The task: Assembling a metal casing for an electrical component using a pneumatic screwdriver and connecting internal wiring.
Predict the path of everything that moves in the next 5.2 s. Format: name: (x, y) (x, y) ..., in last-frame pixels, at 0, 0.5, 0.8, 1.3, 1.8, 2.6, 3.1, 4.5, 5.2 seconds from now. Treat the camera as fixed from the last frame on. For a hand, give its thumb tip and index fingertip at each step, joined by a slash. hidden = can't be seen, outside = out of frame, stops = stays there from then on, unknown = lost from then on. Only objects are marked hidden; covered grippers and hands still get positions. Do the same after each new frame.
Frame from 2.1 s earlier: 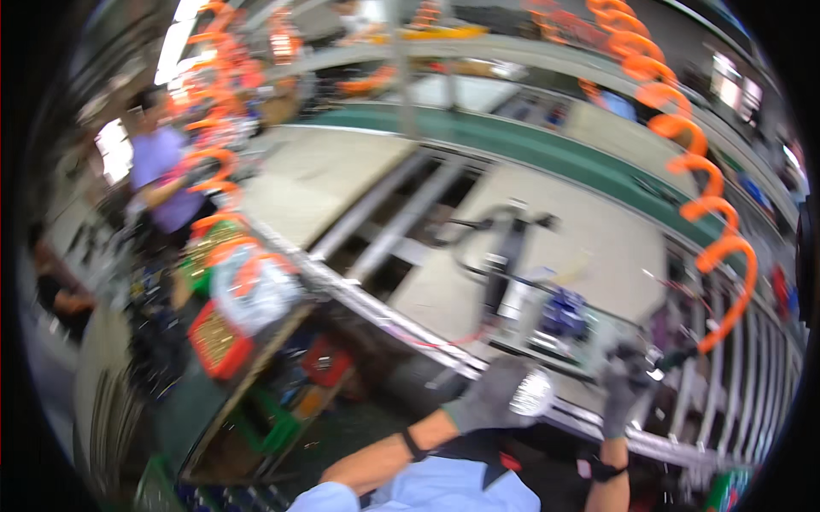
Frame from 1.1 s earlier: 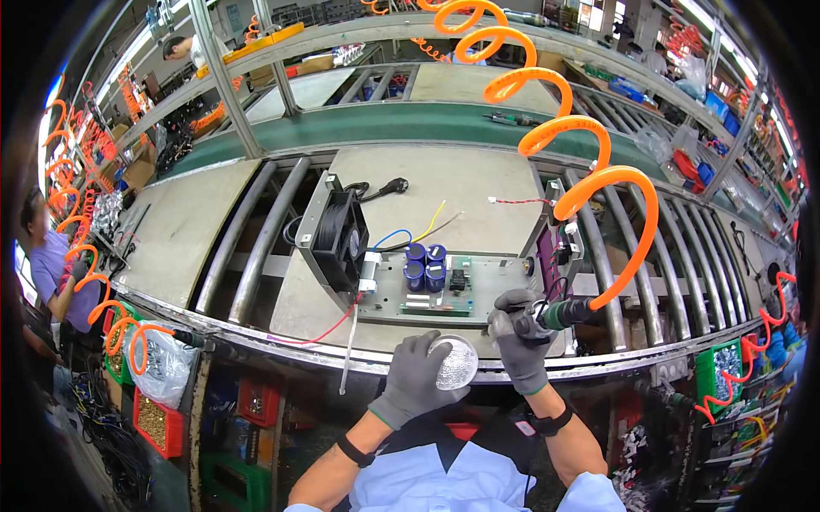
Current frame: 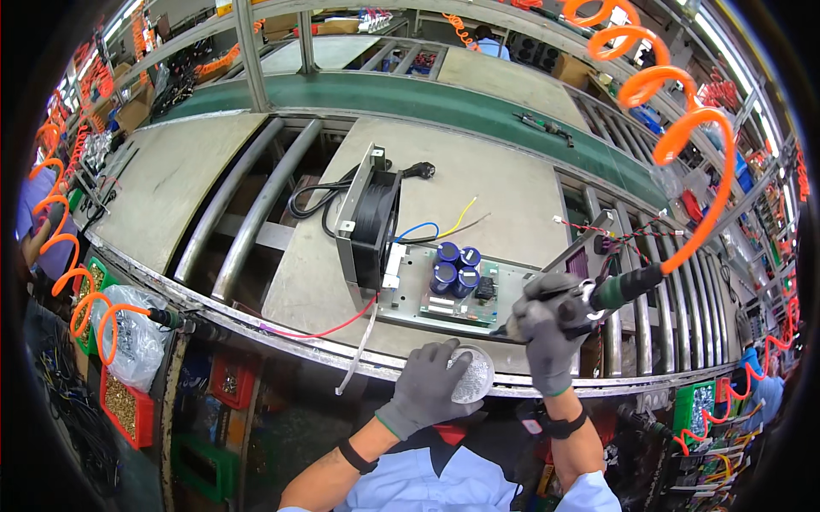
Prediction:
green and silver pneumatic screwdriver: (579, 305) (566, 270) (571, 275) (538, 318) (530, 321) (475, 244) (549, 298) (571, 306) (576, 304)
small round dish of screws: (470, 375) (468, 375) (467, 375) (467, 377) (465, 377) (466, 377) (468, 376) (466, 364) (473, 358)
right hand: (530, 306)/(543, 284) (516, 281)/(524, 270) (519, 285)/(529, 272) (487, 327)/(494, 310) (484, 328)/(490, 314) (428, 259)/(433, 242) (484, 309)/(489, 293) (531, 317)/(542, 297) (537, 319)/(548, 303)

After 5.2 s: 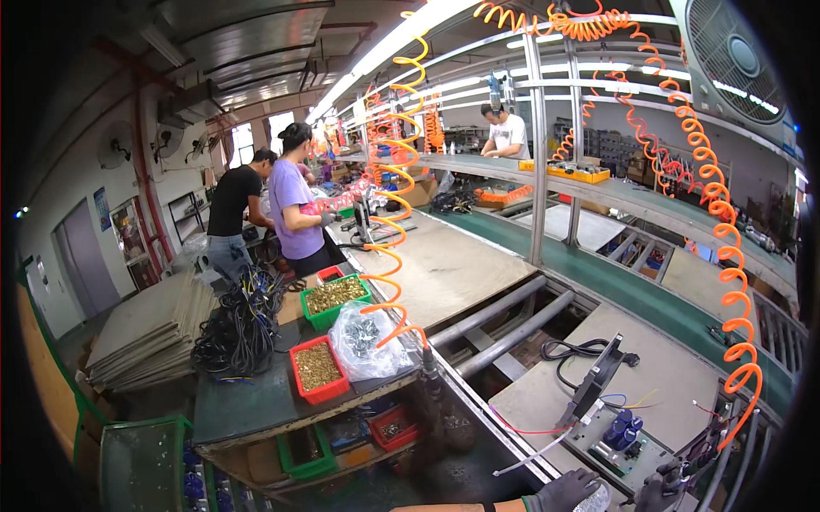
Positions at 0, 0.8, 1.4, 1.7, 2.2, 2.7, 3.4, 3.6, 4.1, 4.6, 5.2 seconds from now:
green and silver pneumatic screwdriver: (682, 472) (680, 479) (678, 477) (677, 476) (675, 475) (660, 470) (667, 479) (663, 481) (665, 477) (674, 479) (687, 478)
left hand: outside/(598, 487) outside/(599, 485) outside/(597, 492) outside/(599, 499) outside/(593, 481) outside/(592, 487) outside/(595, 499) outside/(595, 494) outside/(595, 481) outside/(594, 490) (594, 497)/(594, 489)
right hand: (652, 477)/(665, 468) (649, 481)/(661, 481) (653, 491)/(661, 481) (650, 497)/(665, 486) (637, 467)/(650, 457) (624, 467)/(637, 454) (629, 474)/(638, 466) (628, 472)/(638, 464) (626, 474)/(641, 466) (637, 472)/(656, 459) (670, 477)/(682, 462)

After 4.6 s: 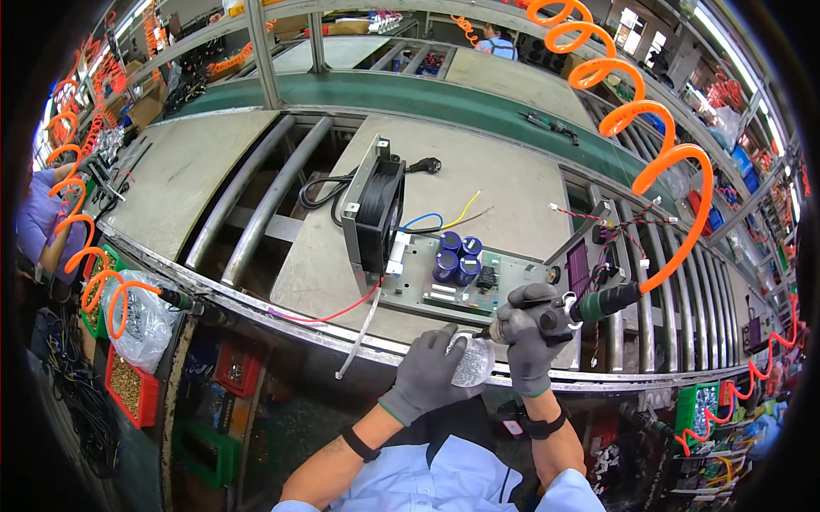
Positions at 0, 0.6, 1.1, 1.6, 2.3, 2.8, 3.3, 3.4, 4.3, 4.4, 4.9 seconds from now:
green and silver pneumatic screwdriver: (571, 311) (588, 302) (589, 287) (590, 309) (571, 314) (563, 315) (544, 300) (551, 291) (552, 185) (556, 187) (546, 295)
small round dish of screws: (471, 361) (477, 360) (474, 335) (484, 346) (468, 359) stops
left hand: (480, 384)/(465, 341) (471, 346)/(465, 338) (469, 338)/(460, 335) (474, 338)/(463, 335) (473, 385)/(460, 341) (474, 387)/(463, 339) (472, 387)/(463, 339) (469, 387)/(461, 339) (473, 386)/(461, 336) stops
right hand: (509, 313)/(528, 291) (561, 306)/(568, 281) (570, 294)/(565, 284) (545, 313)/(548, 292) (508, 312)/(523, 293) (501, 316)/(516, 295) (491, 306)/(500, 288) (494, 296)/(503, 281) (520, 194)/(528, 187) (524, 196)/(532, 190) (488, 304)/(501, 281)

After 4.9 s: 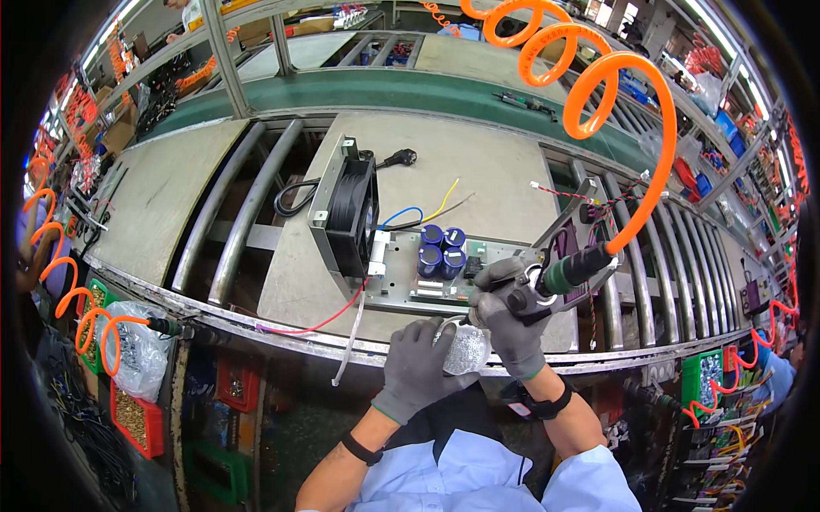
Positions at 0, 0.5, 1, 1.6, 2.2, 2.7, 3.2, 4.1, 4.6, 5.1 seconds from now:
green and silver pneumatic screwdriver: (538, 283) (514, 272) (489, 136) (461, 147) (448, 152) (443, 55) (512, 30) (502, 36) stops
small round dish of screws: (465, 349) (463, 345) (461, 347) (459, 346) (458, 344) (464, 348) (415, 375) (316, 420) (163, 480) (160, 466)
left hand: (473, 373)/(452, 329) (474, 374)/(451, 330) (477, 373)/(453, 329) (477, 373)/(454, 329) (478, 376)/(454, 326) (471, 378)/(447, 322) (461, 378)/(447, 340) (355, 414)/(315, 389) (172, 478)/(158, 483) (167, 467)/(149, 472)
right hand: (479, 297)/(489, 273) (463, 290)/(469, 277) (446, 154)/(453, 136) (427, 172)/(427, 158) (422, 173)/(422, 157) (422, 62)/(429, 64) (500, 40)/(503, 47) (398, 77)/(397, 70) (460, 287)/(452, 266) (390, 323)/(389, 309)

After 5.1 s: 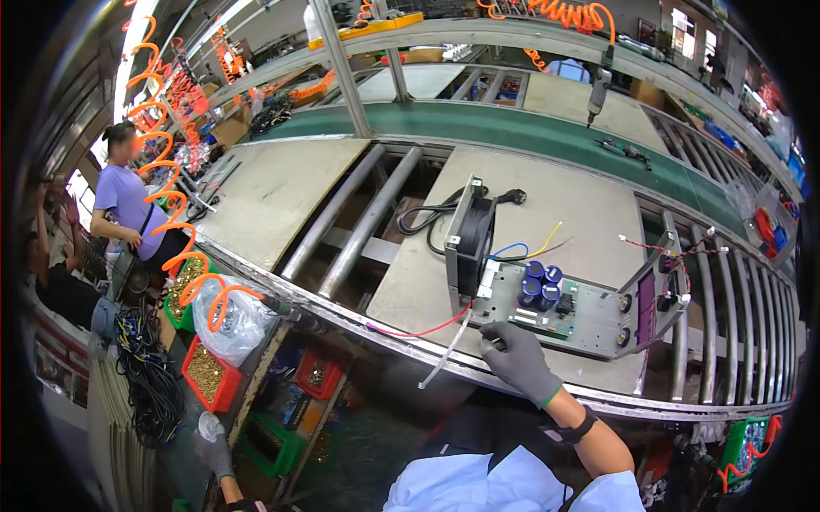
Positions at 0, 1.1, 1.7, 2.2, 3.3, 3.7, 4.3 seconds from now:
yellow wire: (547, 241) (544, 241) (525, 255) (515, 262) (499, 247) hidden hidden
black-sleeved brown wire: (541, 252) (541, 252) (514, 261) (506, 265) (503, 284) (502, 302) (491, 305)
left hand: (218, 429)/(195, 428) (517, 362)/(515, 338) (511, 353)/(512, 331) (511, 342)/(510, 324) (499, 327)/(500, 329) (495, 327)/(495, 329) (481, 321)/(482, 324)
right hand: (482, 344)/(483, 331) (551, 245)/(552, 239) (547, 242)/(544, 234) (534, 255)/(538, 253) (510, 265)/(510, 257) (507, 273)/(505, 263) (500, 268)/(502, 261)

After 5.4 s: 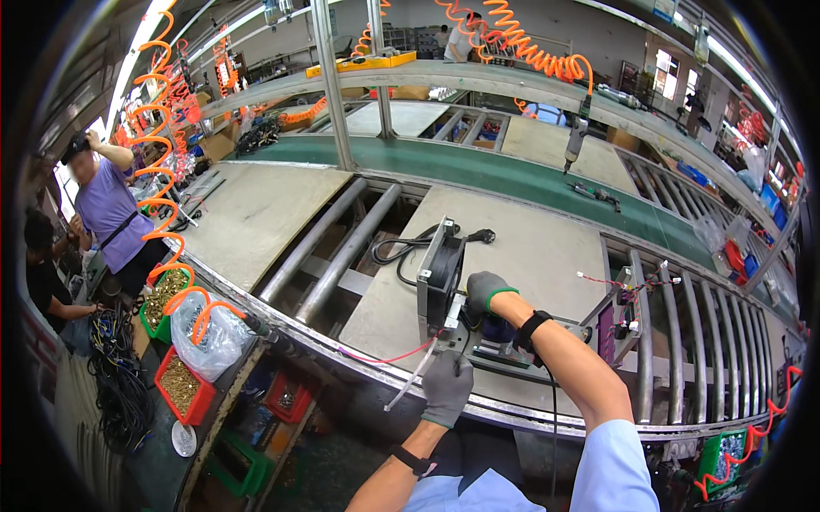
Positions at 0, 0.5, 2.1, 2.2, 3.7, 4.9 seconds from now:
black-sleeved brown wire: (466, 335) (473, 338) hidden hidden (479, 338) (493, 350)
left hand: (462, 358)/(460, 360) (470, 363)/(467, 363) (481, 365)/(477, 365) (480, 366)/(475, 366) (478, 362)/(477, 372) (479, 359)/(486, 337)
right hand: (475, 316)/(476, 300) (479, 297)/(484, 295) (458, 344)/(479, 308) (457, 344)/(478, 307) (476, 383)/(478, 398) (517, 358)/(513, 350)

